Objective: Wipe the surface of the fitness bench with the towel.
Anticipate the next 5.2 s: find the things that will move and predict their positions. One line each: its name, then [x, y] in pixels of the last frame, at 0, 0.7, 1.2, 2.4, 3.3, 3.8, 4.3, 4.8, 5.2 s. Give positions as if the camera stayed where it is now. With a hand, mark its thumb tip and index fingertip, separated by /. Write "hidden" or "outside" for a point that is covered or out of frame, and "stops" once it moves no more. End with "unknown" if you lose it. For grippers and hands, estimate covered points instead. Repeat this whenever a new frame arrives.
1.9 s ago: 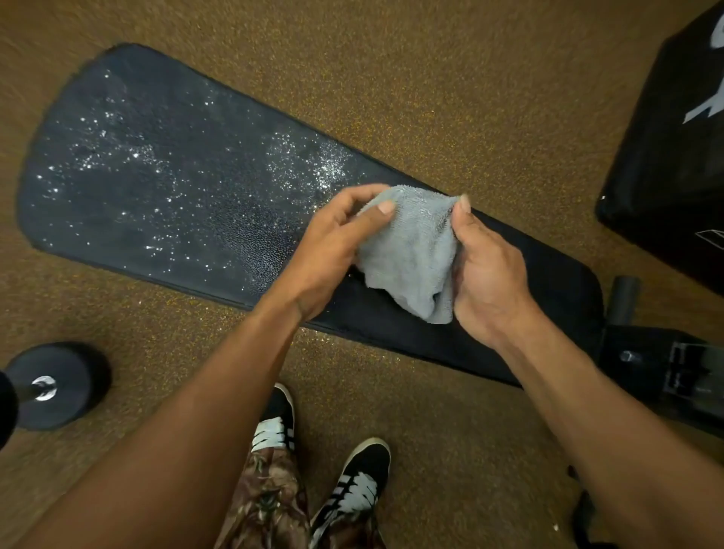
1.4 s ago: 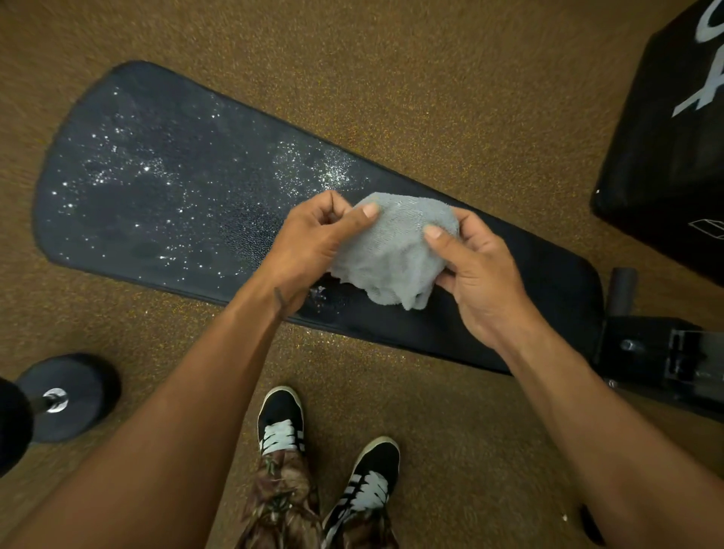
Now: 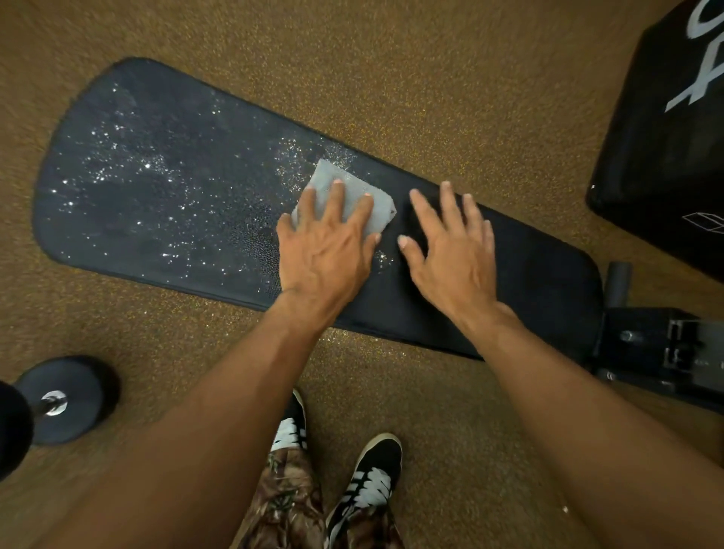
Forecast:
gray towel: [345, 204] [323, 103] [338, 150] [399, 176] [357, 215] [374, 248] [370, 270] [320, 295] [308, 309]
left hand: [375, 230]/[364, 194] [315, 113]/[298, 117] [344, 167]/[352, 144] [405, 193]/[406, 178] [376, 240]/[375, 223] [391, 271]/[393, 253] [379, 300]/[385, 277] [325, 323]/[331, 296] [314, 330]/[318, 307]
right hand: [407, 238]/[420, 192] [393, 246]/[417, 204] [395, 245]/[419, 205] [414, 239]/[444, 204] [417, 244]/[435, 205] [429, 244]/[438, 203] [430, 244]/[439, 205] [396, 245]/[424, 207] [397, 245]/[423, 206]

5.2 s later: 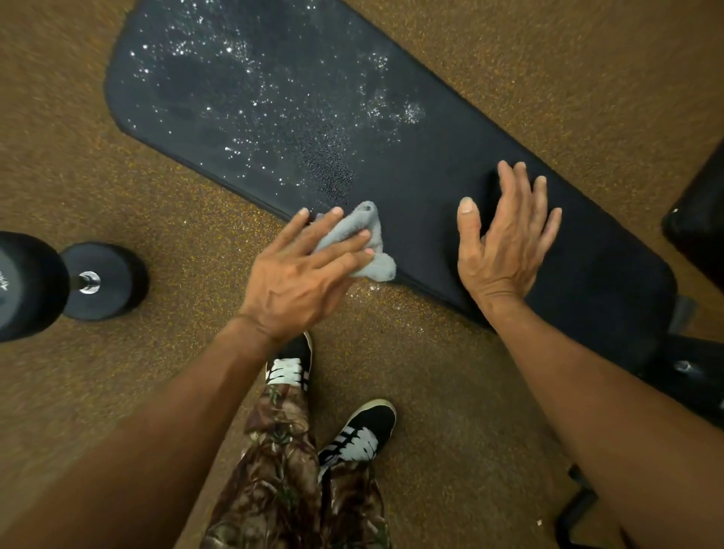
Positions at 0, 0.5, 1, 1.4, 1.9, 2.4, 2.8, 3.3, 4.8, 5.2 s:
gray towel: [356, 242] [338, 223] [339, 207] [368, 209] [380, 167] [393, 147] [380, 122] [377, 129] [387, 133] [449, 117]
left hand: [357, 265]/[366, 244] [337, 238]/[340, 214] [339, 219]/[337, 195] [376, 238]/[382, 217] [365, 116]/[368, 141] [379, 126]/[396, 108] [379, 129]/[402, 115] [300, 64]/[332, 84] [388, 132]/[362, 121] [375, 113]/[364, 57]
right hand: [469, 197]/[506, 165] [469, 196]/[507, 165] [465, 197]/[506, 165] [465, 198]/[507, 166] [459, 197]/[506, 166] [478, 189]/[498, 171] [339, 139]/[389, 128] [453, 71]/[446, 82] [360, 165]/[385, 124] [451, 116]/[469, 82]

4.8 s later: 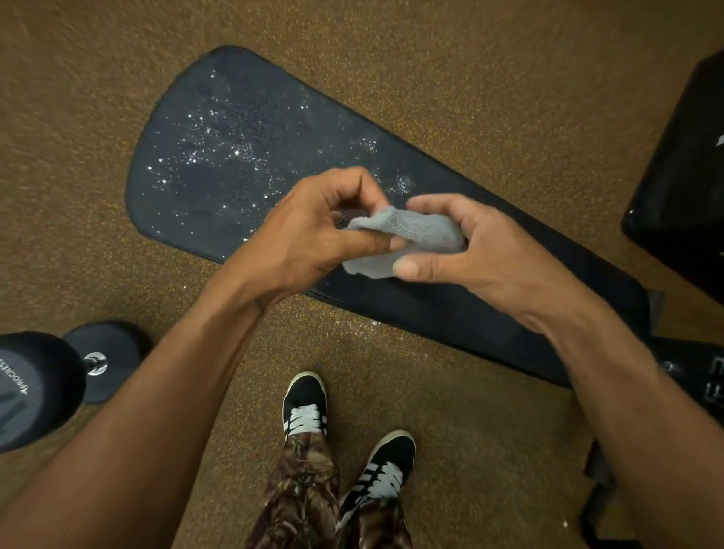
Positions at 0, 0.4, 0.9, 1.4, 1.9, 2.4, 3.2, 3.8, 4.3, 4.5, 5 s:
gray towel: [405, 238] [442, 196] [409, 182] [399, 162] [402, 162] [403, 157] [396, 156] [401, 196] [412, 179] [388, 165] [382, 192]
left hand: [409, 242]/[381, 228] [383, 207]/[364, 158] [356, 223]/[348, 176] [354, 221]/[347, 172] [351, 222]/[341, 171] [349, 222]/[339, 172] [343, 220]/[337, 172] [336, 219]/[337, 171] stops
right hand: [390, 272]/[396, 221] [444, 197]/[455, 166] [376, 218]/[379, 169] [370, 182]/[376, 147] [378, 188]/[382, 152] [388, 189]/[385, 152] [367, 178]/[369, 145] [389, 229]/[380, 190] [418, 201]/[410, 161] [365, 183]/[371, 153] [370, 218]/[366, 182]

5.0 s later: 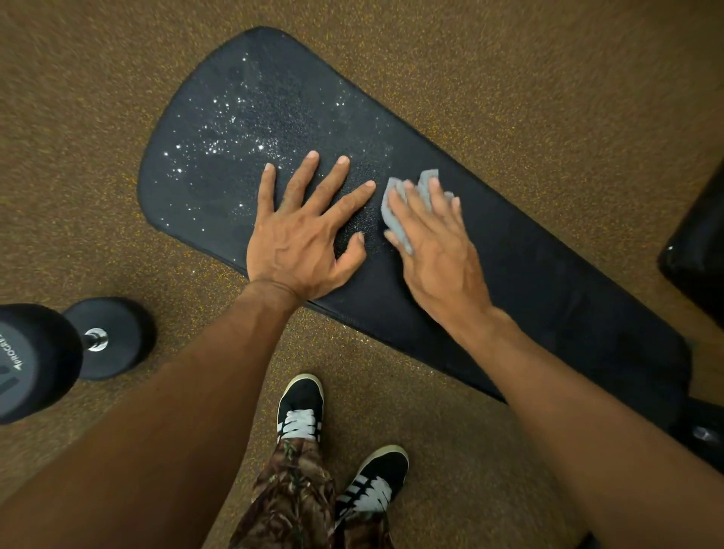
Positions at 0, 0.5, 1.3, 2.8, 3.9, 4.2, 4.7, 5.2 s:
gray towel: [414, 207] [400, 226] [420, 201] [387, 218] [343, 251] [360, 258] [357, 255] [331, 278]
left hand: [358, 231]/[364, 178] [347, 225]/[350, 169] [337, 225]/[350, 171] [314, 210]/[328, 183] [277, 189]/[295, 176] stops
right hand: [397, 234]/[397, 194] [381, 256]/[380, 213] [419, 218]/[417, 176] [386, 236]/[384, 192] [338, 274]/[330, 227] [369, 271]/[355, 230] [359, 266]/[352, 226] [336, 294]/[319, 254]

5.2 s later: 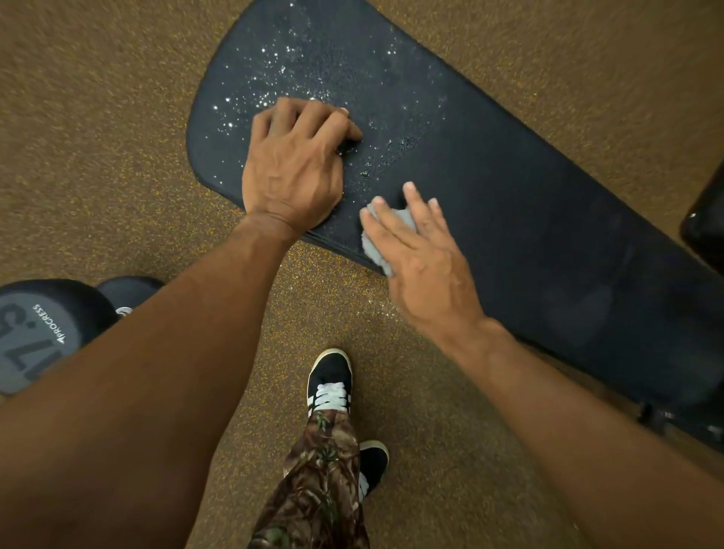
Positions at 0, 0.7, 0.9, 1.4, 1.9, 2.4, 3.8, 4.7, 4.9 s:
gray towel: [388, 235] [403, 274] [374, 254] [410, 197] [406, 205] [364, 220] [331, 197] [330, 188] [318, 192]
left hand: [331, 147]/[346, 131] [330, 146]/[346, 132] [329, 144]/[344, 130] [328, 145]/[346, 131] [329, 146]/[349, 133] [375, 195]/[366, 171] [382, 207]/[337, 175] [366, 213]/[348, 162] [351, 213]/[323, 169]
right hand: [394, 251]/[375, 210] [416, 288]/[377, 261] [382, 261]/[352, 230] [413, 209]/[401, 169] [443, 156]/[411, 169] [375, 176]/[366, 178] [431, 183]/[438, 71] [416, 164]/[445, 40] [418, 162]/[444, 42]

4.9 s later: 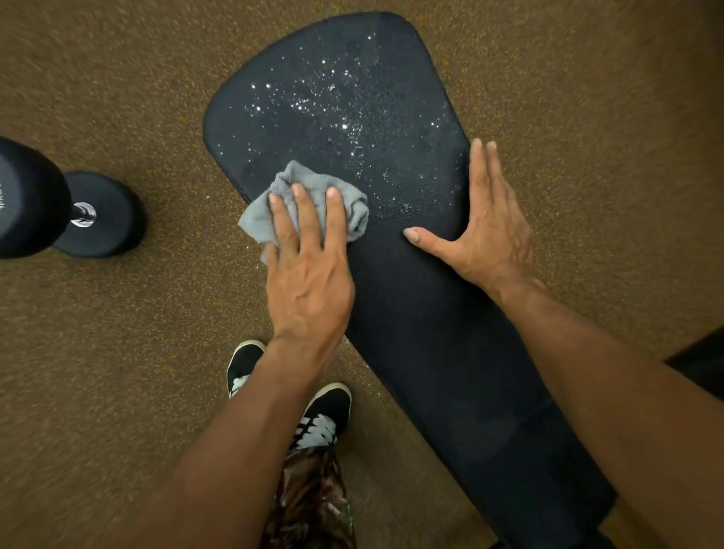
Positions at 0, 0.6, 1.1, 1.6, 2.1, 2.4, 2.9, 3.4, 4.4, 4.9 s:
gray towel: [305, 208] [327, 214] [360, 227] [346, 226] [347, 202] [357, 227] [367, 218] [368, 206] [397, 197] [413, 179]
left hand: [325, 242]/[321, 190] [333, 246]/[345, 208] [362, 253]/[371, 218] [350, 254]/[357, 212] [347, 224]/[355, 176] [339, 248]/[363, 210] [354, 239]/[373, 204] [353, 229]/[374, 186] [380, 208]/[403, 181] [397, 185]/[415, 157]
right hand: [407, 230]/[481, 141] [408, 228]/[480, 141] [411, 227]/[478, 144] [410, 225]/[477, 144] [411, 227]/[476, 145] [411, 227]/[476, 145] [439, 207]/[493, 142] [470, 208]/[504, 143] [493, 195]/[527, 145] [488, 195]/[520, 144]

